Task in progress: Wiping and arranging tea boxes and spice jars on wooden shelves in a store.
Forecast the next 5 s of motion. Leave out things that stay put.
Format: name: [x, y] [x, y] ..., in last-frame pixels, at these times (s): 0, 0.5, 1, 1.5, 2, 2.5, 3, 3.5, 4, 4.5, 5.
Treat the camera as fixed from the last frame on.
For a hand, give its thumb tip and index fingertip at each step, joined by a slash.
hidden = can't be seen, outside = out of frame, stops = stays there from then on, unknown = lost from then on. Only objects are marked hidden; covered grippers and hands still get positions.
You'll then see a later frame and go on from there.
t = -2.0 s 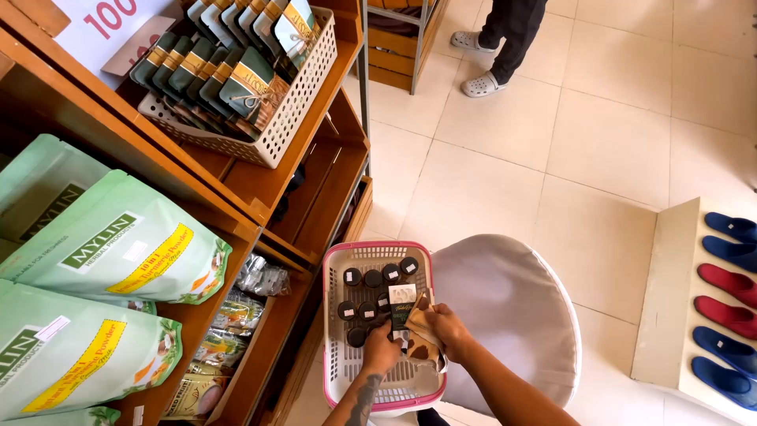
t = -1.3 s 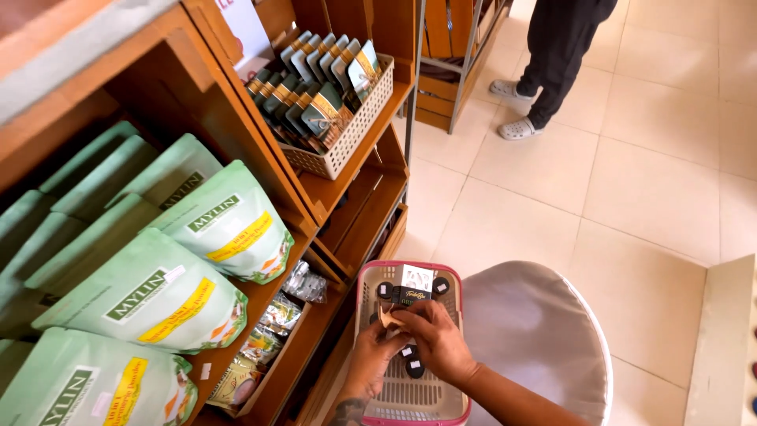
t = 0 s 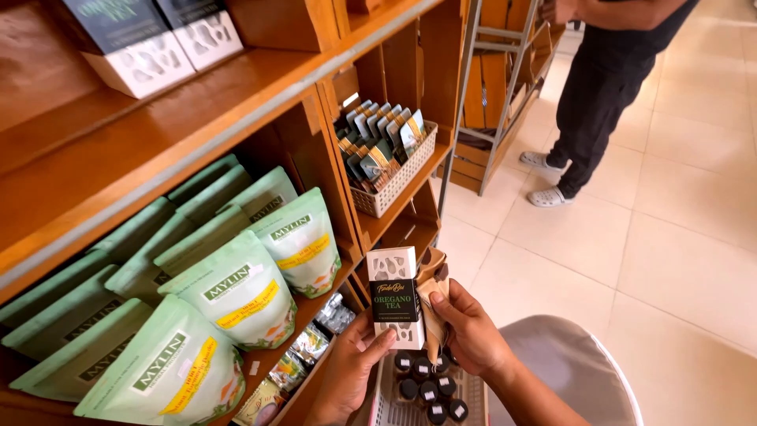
white and black oregano tea box: [395, 299] [363, 272] [279, 194] outside outside outside outside outside outside outside outside
tan cloth with brown spots: [433, 302] [416, 252] [399, 169] outside outside outside outside outside outside [308, 173] [369, 328]
left hand: [391, 334]/[391, 311] [365, 296]/[349, 254] [318, 242]/[270, 182] [124, 20]/outside outside outside outside outside outside [237, 186]/[174, 80] [367, 346]/[373, 327]
right hand: [439, 292]/[423, 283] [420, 255]/[400, 242] [396, 183]/[370, 161] [138, 94]/outside outside outside outside outside outside [286, 114]/[265, 73] [365, 346]/[357, 308]

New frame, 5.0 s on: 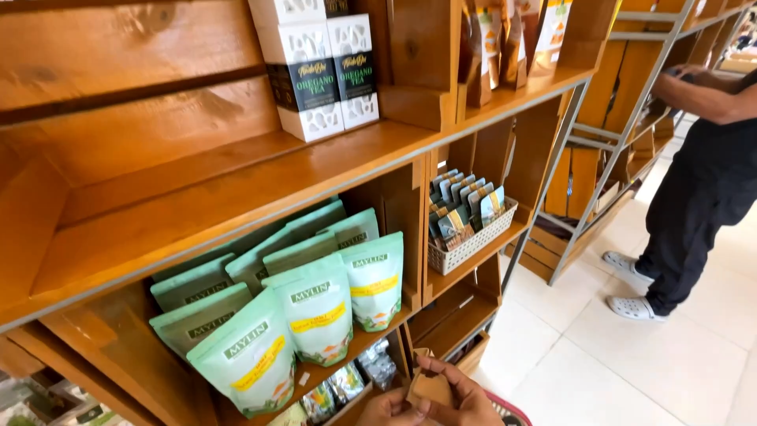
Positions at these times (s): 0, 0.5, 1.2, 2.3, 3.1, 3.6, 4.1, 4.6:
tan cloth with brown spots: [428, 388] [420, 400] outside outside outside outside [545, 385] outside
tall spice jar with black lid: hidden hidden outside outside outside outside [460, 399] [412, 368]
left hand: [422, 406]/[429, 389] [413, 410]/[423, 402] [400, 384]/[427, 388] outside outside outside [463, 424]/[465, 393] [382, 371]/[411, 371]
right hand: [424, 404]/[421, 363] outside/[427, 377] [439, 421]/[430, 410] outside outside outside [540, 355]/[543, 319] outside

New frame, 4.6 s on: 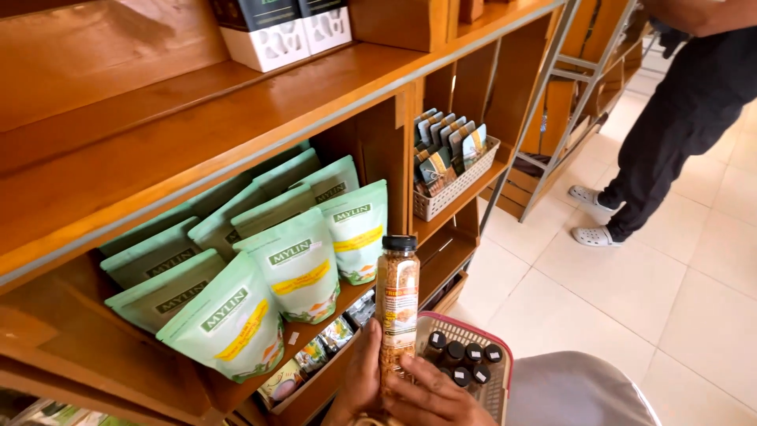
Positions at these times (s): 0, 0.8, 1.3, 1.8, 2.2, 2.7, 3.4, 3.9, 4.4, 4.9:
tan cloth with brown spots: [376, 420] [420, 307] [417, 295] [429, 276] [409, 265] [381, 329] [451, 276] [410, 355] [462, 267] [427, 320]
tall spice jar with black lid: [397, 317] [416, 347] [407, 346] [420, 347] [414, 344] [383, 321] [426, 332] [389, 300] [398, 336] [386, 328]
left hand: [367, 322]/[396, 319] [401, 363]/[398, 333] [381, 340]/[400, 321] [393, 376]/[429, 363] [414, 359]/[410, 318] [357, 328]/[381, 301] [436, 362]/[406, 312] [376, 325]/[367, 283] [368, 338]/[389, 299] [369, 334]/[392, 308]
right hand: [412, 412]/[398, 394] [436, 343]/[417, 305] [443, 318]/[433, 280] [434, 283]/[428, 243] [446, 265]/[442, 235] [385, 367]/[395, 310] [477, 263]/[459, 230] [402, 348]/[411, 298] [493, 255]/[471, 223] [442, 305]/[423, 289]

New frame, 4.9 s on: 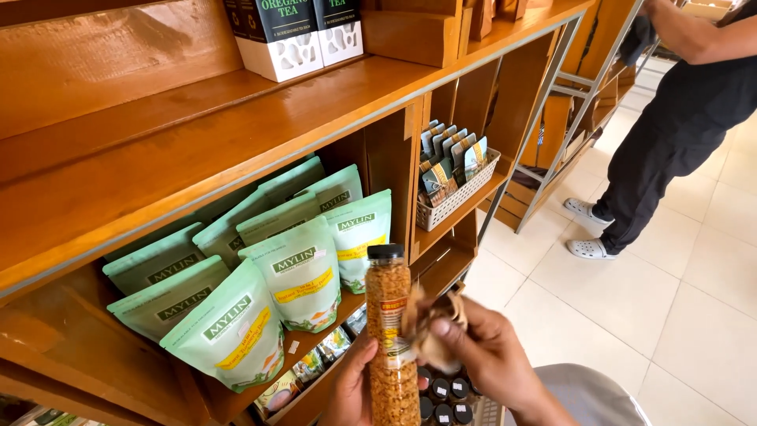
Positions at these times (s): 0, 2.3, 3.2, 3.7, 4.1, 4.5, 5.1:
tan cloth with brown spots: [433, 329] hidden [236, 118] [258, 148] [258, 144] [266, 145] [427, 314]
tall spice jar with black lid: [392, 337] [341, 200] outside outside outside outside [214, 53]
left hand: [375, 343]/[397, 316] [321, 271]/[281, 226] outside/[208, 16] outside/[213, 36] outside/[224, 29] outside/[228, 30] [406, 265]/[381, 191]

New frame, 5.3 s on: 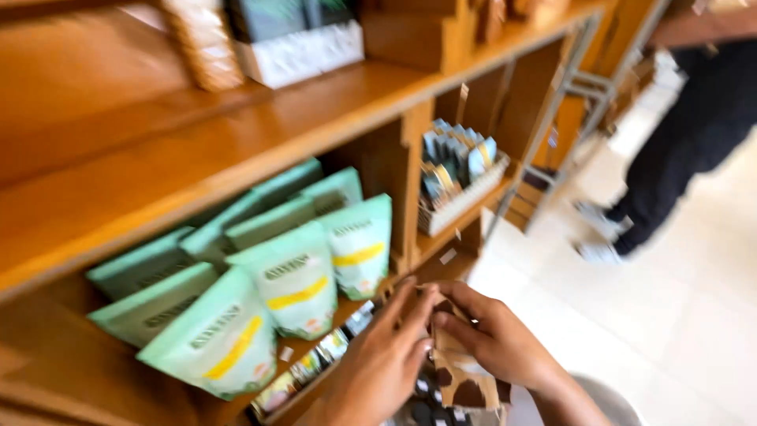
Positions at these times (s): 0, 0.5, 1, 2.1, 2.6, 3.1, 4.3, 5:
tan cloth with brown spots: [464, 369] outside hidden [562, 378] [467, 301] [433, 293] [386, 373] [392, 358]
tall spice jar with black lid: hidden [462, 414] [459, 422] [477, 383] [426, 351] [418, 331] [363, 302] [356, 329]
left hand: [429, 344]/[430, 286] [435, 417]/[431, 393] outside [469, 401]/[460, 358] [399, 337]/[431, 340] [397, 333]/[411, 306] [338, 331]/[356, 303] [320, 344]/[357, 303]
right hand: [440, 316]/[430, 283] [482, 405]/[472, 395] outside/[465, 413] [500, 348]/[504, 343] [480, 309]/[480, 279] [429, 323]/[423, 289] [364, 365]/[387, 296] [396, 338]/[400, 277]

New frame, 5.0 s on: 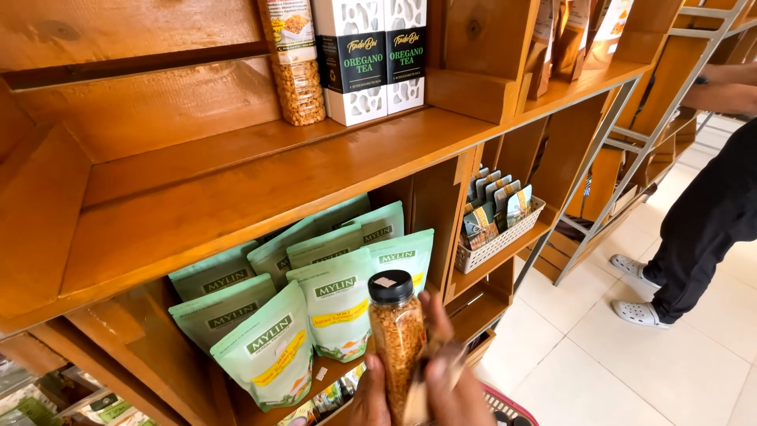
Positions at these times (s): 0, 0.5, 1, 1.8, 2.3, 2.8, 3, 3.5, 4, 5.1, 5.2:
tan cloth with brown spots: [432, 379] [472, 305] [614, 133] [276, 64] [249, 80] [248, 94] [248, 86] [441, 218] [522, 417] outside outside
tall spice jar with black lid: [399, 346] [419, 364] [451, 266] outside outside outside outside outside hidden hidden hidden
left hand: [363, 357]/[397, 321] [417, 377]/[417, 336] [446, 364]/[374, 249] [228, 30]/[203, 9] [235, 48]/[228, 42] [222, 68]/[231, 68] [215, 66]/[224, 64] [409, 176]/[410, 134] [491, 418]/[495, 402] outside outside
right hand: [439, 357]/[441, 299] [440, 322]/[426, 275] [507, 161]/[510, 88] [282, 90]/[247, 61] [276, 102]/[230, 61] [274, 115]/[237, 79] [278, 108]/[241, 65] [430, 226]/[429, 212] [528, 407]/[523, 389] outside outside

